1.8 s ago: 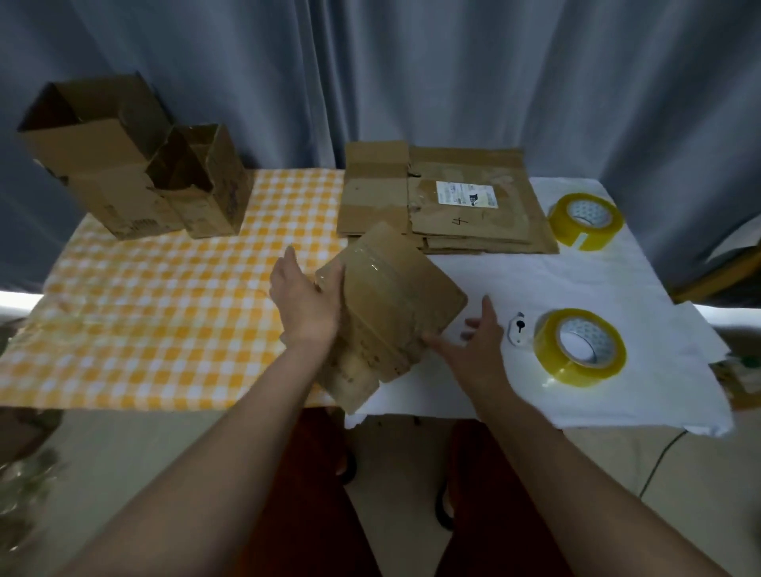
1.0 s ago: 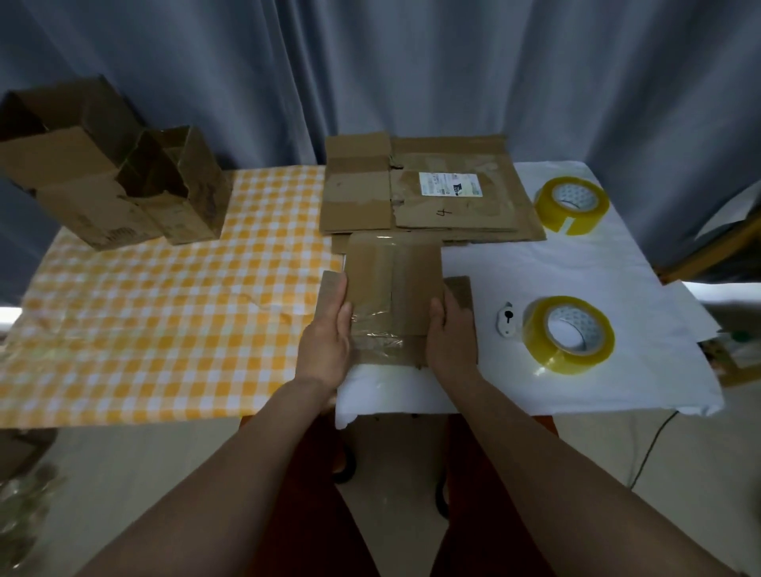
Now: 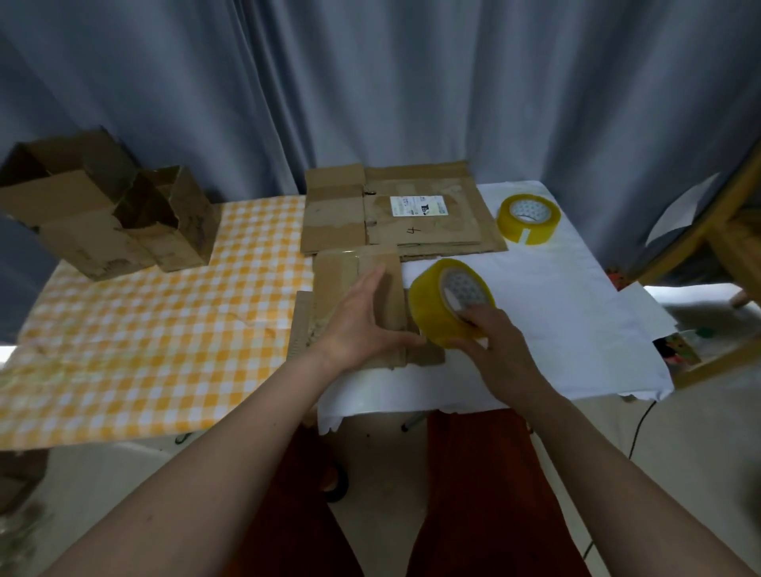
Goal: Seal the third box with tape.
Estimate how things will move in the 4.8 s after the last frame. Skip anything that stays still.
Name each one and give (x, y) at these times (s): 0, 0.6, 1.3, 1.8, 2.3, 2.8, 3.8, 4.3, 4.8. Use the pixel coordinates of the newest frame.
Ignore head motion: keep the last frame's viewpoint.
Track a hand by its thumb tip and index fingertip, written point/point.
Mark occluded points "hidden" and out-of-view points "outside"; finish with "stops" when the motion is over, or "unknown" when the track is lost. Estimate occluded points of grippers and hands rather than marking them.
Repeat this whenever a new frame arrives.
small brown cardboard box: (359, 305) (339, 312) (339, 312) (339, 312) (339, 312) (341, 301) (364, 283) (390, 285) (387, 287)
yellow tape roll: (451, 302) (385, 309) (441, 323) (458, 331) (445, 318) (436, 321) (390, 358) (380, 370) (392, 386)
left hand: (425, 339)/(383, 260) (350, 312)/(350, 315) (302, 335)/(298, 348) (294, 342)/(291, 351) (291, 329)/(291, 342) (309, 348)/(308, 346) (371, 297)/(315, 271) (390, 322)/(348, 272) (384, 302)/(313, 269)
right hand: (450, 339)/(453, 315) (395, 340)/(395, 304) (470, 317)/(484, 285) (495, 332)/(481, 282) (477, 319)/(467, 272) (467, 327)/(458, 283) (396, 374)/(403, 319) (390, 359)/(387, 353) (392, 361)/(388, 360)

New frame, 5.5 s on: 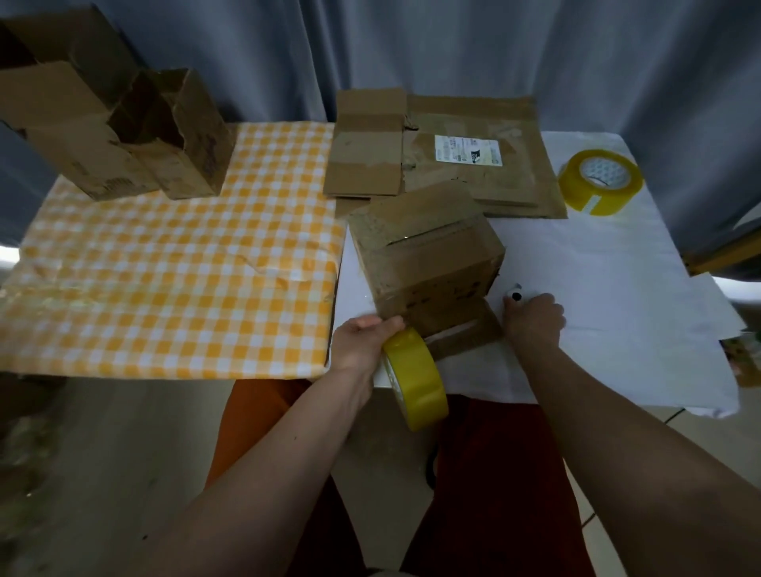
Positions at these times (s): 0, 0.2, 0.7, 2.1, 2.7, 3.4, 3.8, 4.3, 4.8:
yellow tape roll: (414, 378) (414, 376) (412, 379) (412, 386) (438, 384) (440, 380) (447, 377) (436, 376) (520, 352)
small white cutter: (515, 296) (513, 289) (396, 317) (457, 309) (531, 321) stops
left hand: (405, 325)/(387, 325) (404, 322)/(397, 325) (399, 328)/(400, 328) (402, 333)/(398, 335) (419, 337)/(424, 340) (426, 359)/(420, 334) (428, 344)/(423, 324) (399, 332)/(410, 339) (443, 321)/(454, 284)
right hand: (508, 296)/(536, 306) (511, 294)/(522, 298) (412, 321)/(405, 309) (467, 312)/(455, 306) (422, 340)/(415, 326) (434, 326)/(432, 326) (439, 327)/(433, 333) (453, 334)/(446, 296) (507, 326)/(501, 321)

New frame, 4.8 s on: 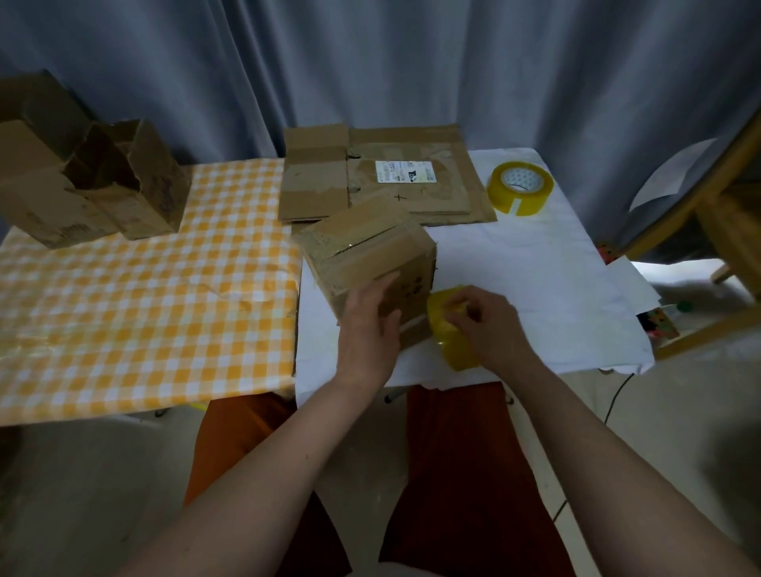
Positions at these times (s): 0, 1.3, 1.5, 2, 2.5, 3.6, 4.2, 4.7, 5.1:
small brown cardboard box: (366, 264) (341, 283) (340, 282) (341, 285) (341, 282) (350, 270) (312, 268) (332, 252) (342, 304)
yellow tape roll: (458, 328) (535, 314) stops
left hand: (391, 312)/(397, 279) (326, 296)/(323, 265) (331, 321)/(331, 278) (310, 365)/(292, 303) (260, 338)/(281, 305) (382, 300)/(359, 249) (289, 317)/(276, 278) (239, 230)/(270, 252) (279, 286)/(286, 291)
right hand: (447, 310)/(441, 306) (350, 278)/(362, 254) (335, 309)/(347, 276) (295, 328)/(319, 271) (275, 318)/(307, 260) (407, 308)/(414, 277) (376, 293)/(377, 303) (297, 254)/(307, 261) (267, 287)/(287, 320)

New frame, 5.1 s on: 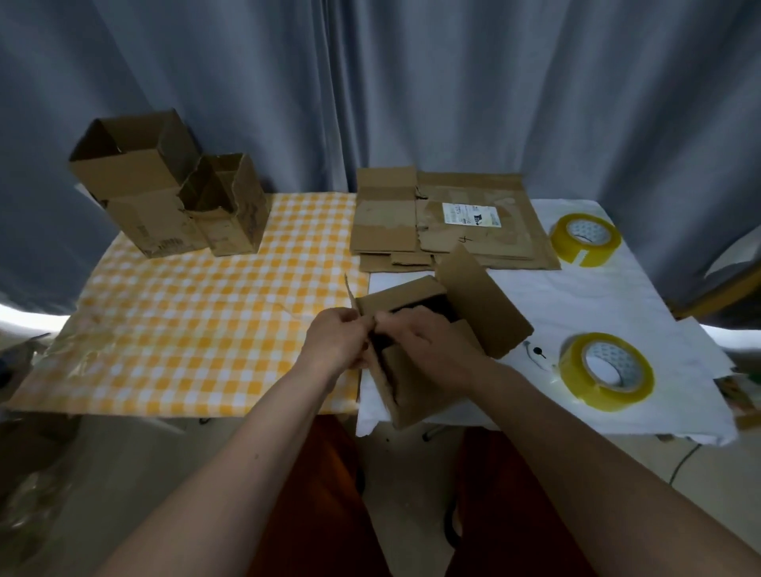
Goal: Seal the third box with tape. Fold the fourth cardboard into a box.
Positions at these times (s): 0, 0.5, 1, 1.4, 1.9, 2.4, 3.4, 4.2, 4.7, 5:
small brown cardboard box: (428, 339) (420, 342) (364, 300) (292, 192) (282, 202) stops
cardboard box marked 4 with white label: (442, 215) (442, 215) (442, 215) (442, 215) (442, 215) (440, 213) (440, 202) (445, 293) (433, 350) (431, 347)
left hand: (369, 316)/(371, 321) (365, 380)/(342, 328) (286, 312)/(289, 291) (223, 184)/(239, 170) (222, 180)/(233, 177) (356, 246)/(353, 232) (354, 199)/(352, 193) (438, 226)/(396, 218) (409, 300)/(430, 300) (409, 305)/(420, 298)
right hand: (374, 318)/(378, 349) (464, 362)/(487, 317) (416, 317)/(413, 313) (329, 188)/(321, 191) (313, 188)/(310, 185) (430, 260)/(432, 235) (487, 225)/(489, 191) (455, 259)/(444, 269) (444, 332)/(446, 331) (447, 317)/(445, 336)

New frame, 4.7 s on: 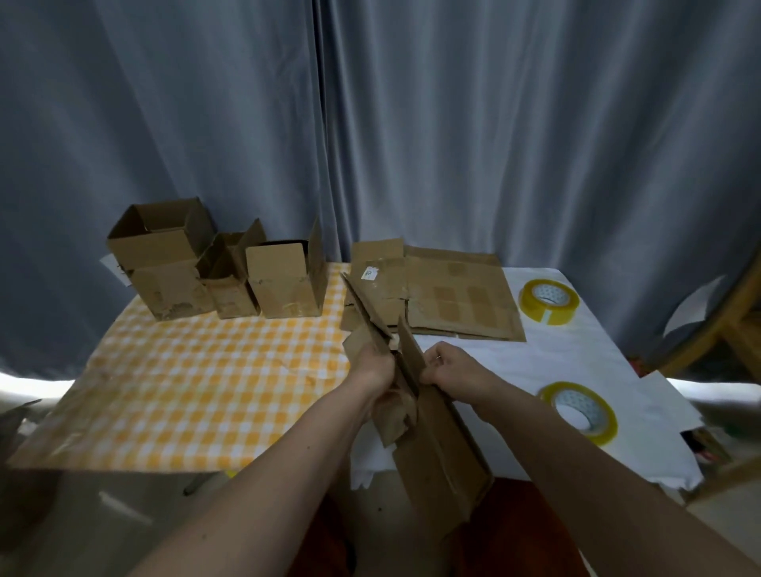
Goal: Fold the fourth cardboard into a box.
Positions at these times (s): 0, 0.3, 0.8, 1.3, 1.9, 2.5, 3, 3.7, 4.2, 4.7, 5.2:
cardboard box marked 4 with white label: (416, 399) (414, 396) (415, 366) (407, 383) (414, 370) (419, 376) (427, 375) (435, 383) (428, 372) (430, 399) (434, 402)
left hand: (392, 350)/(409, 349) (392, 354)/(400, 348) (355, 341)/(361, 320) (346, 352)/(334, 330) (345, 375)/(347, 330) (363, 416)/(379, 344) (403, 411)/(389, 348) (405, 408)/(398, 371) (398, 384)/(381, 338) (396, 432)/(387, 372) (419, 356)/(415, 302)
right hand: (422, 376)/(423, 375) (424, 363)/(422, 379) (456, 320)/(454, 332) (457, 383)/(464, 375) (487, 364)/(489, 361) (500, 362)/(500, 315) (463, 392)/(466, 380) (458, 435)/(451, 395) (445, 410)/(432, 382) (449, 443)/(431, 414) (451, 446)/(434, 412)

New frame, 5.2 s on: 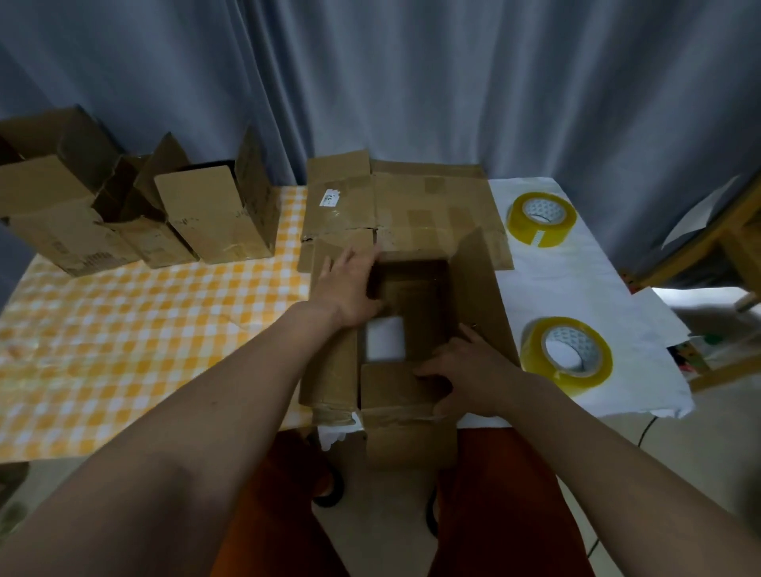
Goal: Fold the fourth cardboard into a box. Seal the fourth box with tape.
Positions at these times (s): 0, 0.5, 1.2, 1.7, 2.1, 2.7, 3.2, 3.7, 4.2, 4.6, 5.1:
yellow tape roll: (566, 355) (566, 355) (566, 355) (566, 355) (566, 355) (566, 355) (566, 355) (566, 355) (566, 355) (573, 356) (552, 320)
cardboard box marked 4 with white label: (410, 347) (408, 341) (406, 340) (408, 339) (409, 339) (407, 341) (372, 367) (375, 360) (364, 354) stops
left hand: (387, 304)/(380, 237) (390, 338)/(377, 283) (389, 344)/(374, 308) (395, 358)/(356, 310) (395, 356)/(376, 313) (433, 392)/(407, 338) (411, 394)/(381, 338) (364, 350)/(318, 298) (410, 389)/(365, 320) (410, 372)/(394, 316) (412, 373)/(393, 313)
right hand: (428, 406)/(407, 367) (415, 380)/(407, 291) (411, 368)/(405, 282) (459, 319)/(473, 303) (436, 336)/(454, 314) (434, 335)/(441, 309) (400, 334)/(385, 300) (428, 331)/(458, 298) (430, 301)/(445, 279) (512, 348)/(528, 324) (547, 349)/(540, 324)

